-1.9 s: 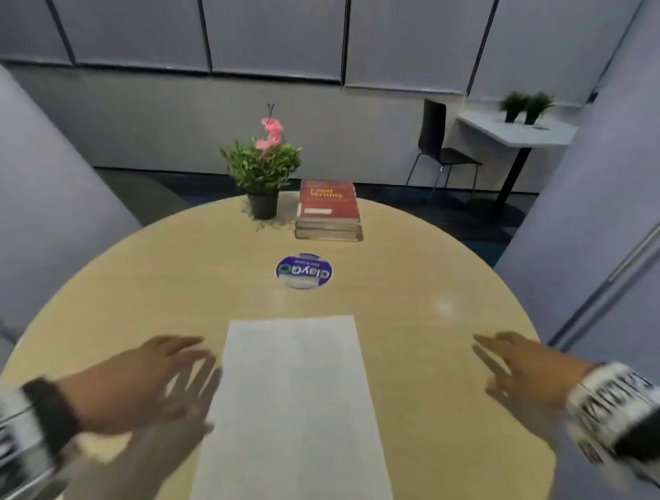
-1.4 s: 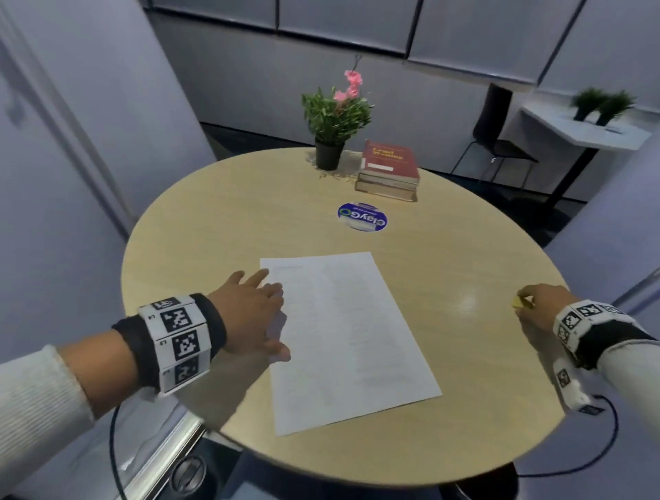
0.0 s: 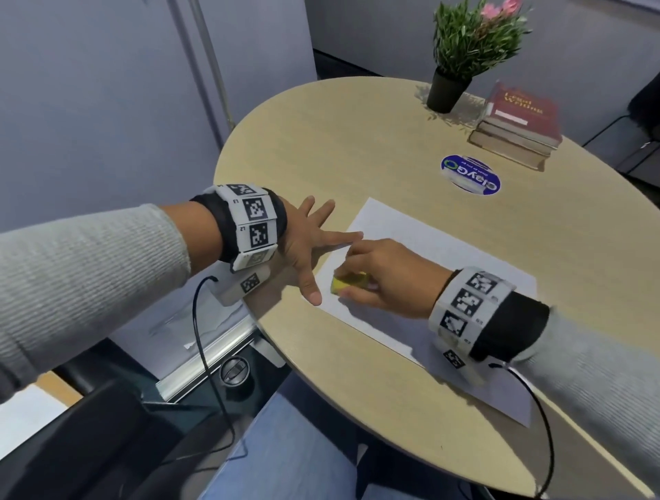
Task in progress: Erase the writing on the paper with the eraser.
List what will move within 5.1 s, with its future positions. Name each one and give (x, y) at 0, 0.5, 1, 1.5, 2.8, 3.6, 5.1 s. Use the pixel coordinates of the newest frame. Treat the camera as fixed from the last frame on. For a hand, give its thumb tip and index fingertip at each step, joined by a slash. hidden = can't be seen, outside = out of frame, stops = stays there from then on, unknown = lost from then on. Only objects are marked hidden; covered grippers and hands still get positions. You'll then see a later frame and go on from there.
yellow eraser: (348, 282) (340, 295) (345, 290) (356, 266) (341, 317) (373, 277) (377, 264)
white sheet of paper: (429, 298) (429, 300) (429, 299) (428, 300) (428, 303) (429, 304) (416, 295)
left hand: (313, 308)/(360, 232) (313, 310)/(360, 232) (314, 310)/(359, 232) (314, 310)/(360, 233) (310, 309)/(360, 234) (328, 321)/(360, 233) (330, 294)/(376, 229)
right hand: (342, 292)/(345, 282) (332, 305)/(332, 296) (341, 294)/(334, 288) (353, 270)/(344, 263) (344, 317)/(332, 310) (374, 277)/(364, 270) (377, 266)/(371, 260)

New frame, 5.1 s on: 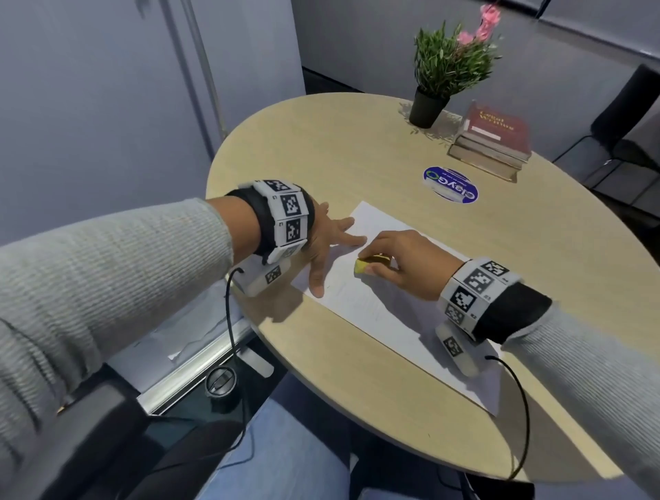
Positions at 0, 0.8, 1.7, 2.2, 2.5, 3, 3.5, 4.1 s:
yellow eraser: (365, 266) (338, 297) (338, 305) (367, 271) (368, 279) (377, 266) (370, 276) (350, 304)
right hand: (365, 268)/(359, 262) (342, 298)/(333, 295) (339, 308)/(334, 305) (363, 272)/(358, 271) (365, 282)/(360, 278) (377, 270)/(370, 263) (370, 279)/(363, 275) (356, 306)/(346, 306)

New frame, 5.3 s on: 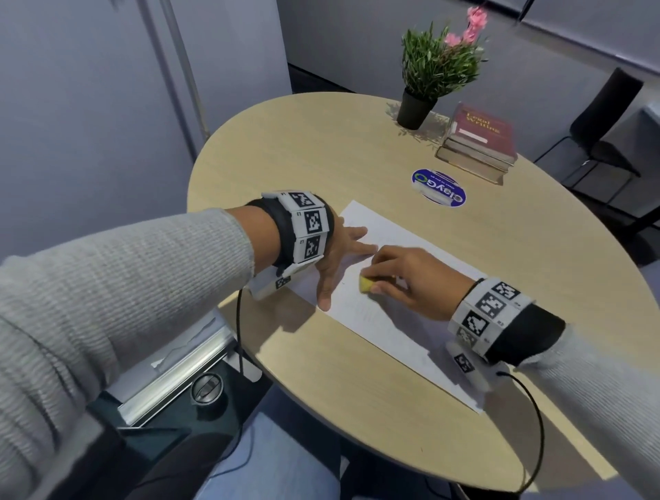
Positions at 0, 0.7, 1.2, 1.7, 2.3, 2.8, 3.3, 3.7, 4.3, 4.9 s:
yellow eraser: (368, 282) (353, 300) (370, 273) (358, 306) (378, 283) (360, 285) (379, 287) (364, 316) (361, 316) (359, 325)
right hand: (369, 285)/(361, 284) (359, 302)/(348, 301) (373, 274)/(363, 271) (363, 305)/(350, 306) (378, 290)/(370, 275) (360, 289)/(354, 290) (381, 289)/(372, 282) (365, 321)/(356, 316) (359, 326)/(357, 321) (357, 333)/(352, 324)

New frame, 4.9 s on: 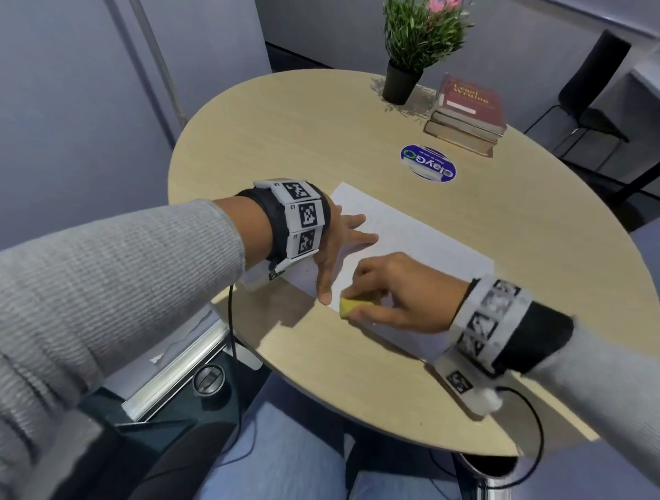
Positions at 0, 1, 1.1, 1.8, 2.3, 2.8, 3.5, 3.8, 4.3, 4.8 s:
yellow eraser: (353, 306) (368, 268) (363, 277) (364, 313) (388, 271) (376, 272) (376, 262) (399, 267) (374, 300) (388, 270)
left hand: (324, 299)/(375, 231) (324, 301)/(376, 231) (324, 300)/(377, 231) (324, 301)/(375, 230) (355, 295)/(391, 222) (342, 302)/(384, 229) (340, 301)/(391, 232) (339, 304)/(383, 231) (341, 310)/(390, 238) (340, 310)/(396, 239)
right hand: (351, 314)/(346, 305) (368, 268)/(360, 263) (364, 279)/(356, 274) (368, 315)/(356, 308) (389, 273)/(379, 266) (378, 274)/(368, 269) (379, 261)/(370, 258) (399, 269)/(389, 262) (379, 304)/(367, 298) (393, 270)/(381, 265)

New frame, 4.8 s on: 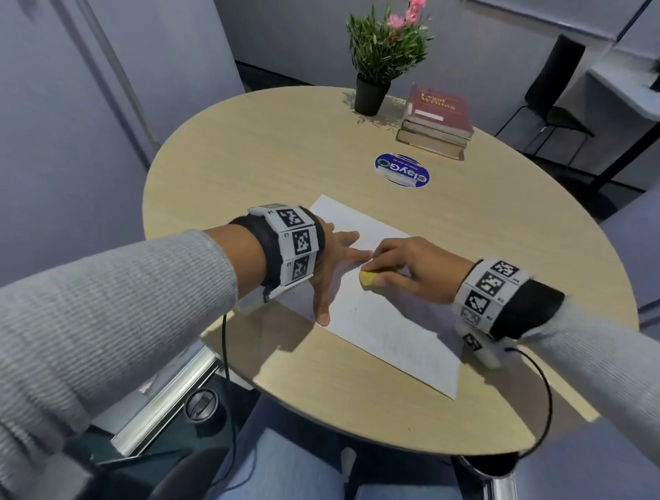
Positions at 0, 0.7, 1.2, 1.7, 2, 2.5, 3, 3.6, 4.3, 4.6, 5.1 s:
yellow eraser: (368, 278) (370, 296) (358, 326) (375, 288) (374, 277) (359, 325) (373, 277) (372, 274) (372, 281) (374, 282) (353, 336)
left hand: (323, 322)/(374, 248) (325, 322)/(371, 248) (324, 324)/(370, 249) (325, 324)/(371, 248) (324, 325)/(371, 248) (333, 337)/(368, 250) (335, 320)/(375, 242) (327, 312)/(373, 243) stops
right hand: (372, 279)/(361, 274) (373, 294)/(362, 293) (364, 325)/(349, 322) (377, 287)/(366, 285) (378, 275)/(367, 272) (364, 322)/(350, 320) (378, 276)/(368, 273) (376, 270)/(365, 272) (373, 282)/(364, 279) (373, 282)/(363, 278) (359, 336)/(344, 330)

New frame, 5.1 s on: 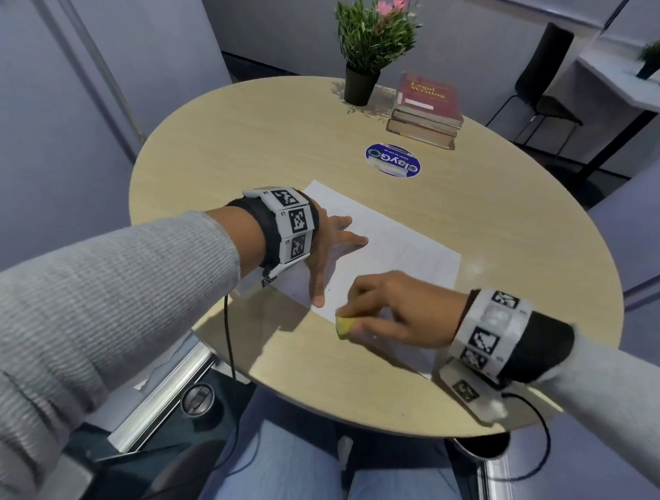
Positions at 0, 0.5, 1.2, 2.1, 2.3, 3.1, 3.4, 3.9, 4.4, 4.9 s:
yellow eraser: (345, 325) (373, 275) (357, 324) (370, 308) (383, 287) (365, 333) (366, 329) (393, 289) (394, 289) (393, 305)
left hand: (320, 302)/(365, 233) (339, 306)/(381, 230) (336, 315)/(379, 240) (335, 316)/(378, 240) (335, 318)/(378, 241) (345, 324)/(392, 249) (343, 323)/(393, 250) (347, 324)/(393, 249) (359, 331)/(404, 252) (354, 333)/(399, 253)
right hand: (352, 325)/(337, 319) (376, 275)/(365, 270) (361, 328)/(348, 318) (373, 307)/(361, 301) (384, 287)/(372, 284) (371, 334)/(356, 327) (372, 330)/(359, 323) (395, 290)/(383, 287) (399, 288)/(388, 283) (398, 305)/(385, 298)

